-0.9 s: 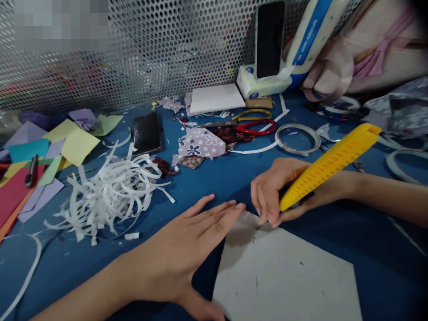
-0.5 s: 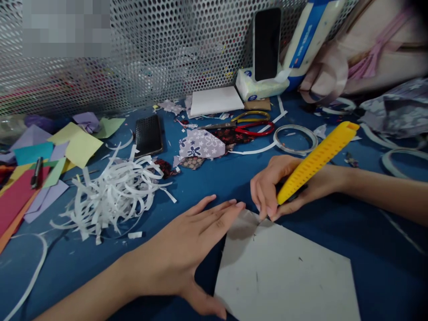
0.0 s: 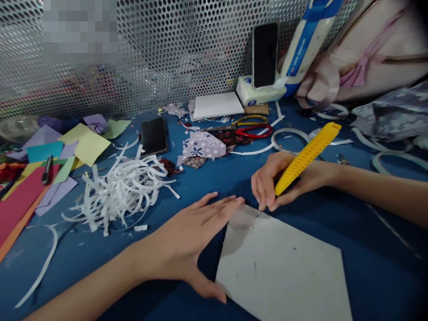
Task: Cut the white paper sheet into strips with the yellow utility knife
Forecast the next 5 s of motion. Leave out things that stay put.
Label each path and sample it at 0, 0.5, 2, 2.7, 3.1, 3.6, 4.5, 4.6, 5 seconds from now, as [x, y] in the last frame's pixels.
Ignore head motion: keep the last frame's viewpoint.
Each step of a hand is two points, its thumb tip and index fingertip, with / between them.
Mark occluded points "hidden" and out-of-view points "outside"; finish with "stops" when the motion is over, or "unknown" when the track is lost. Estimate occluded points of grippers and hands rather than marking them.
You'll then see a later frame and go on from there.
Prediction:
yellow utility knife: [306, 160] [305, 158] [315, 166] [314, 173] [313, 167] [313, 160] [312, 138] [311, 139] [318, 165]
left hand: [229, 314]/[249, 198] [229, 315]/[250, 200] outside/[249, 202] [231, 316]/[247, 200] [230, 310]/[248, 198] [229, 303]/[247, 201] [231, 297]/[246, 201] [230, 300]/[246, 200] [226, 308]/[246, 200]
right hand: [275, 215]/[272, 208] [275, 213]/[273, 203] [268, 215]/[267, 203] [271, 227]/[268, 218] [277, 225]/[269, 214] [280, 219]/[272, 207] [278, 189]/[278, 182] [278, 189]/[278, 181] [299, 240]/[284, 221]

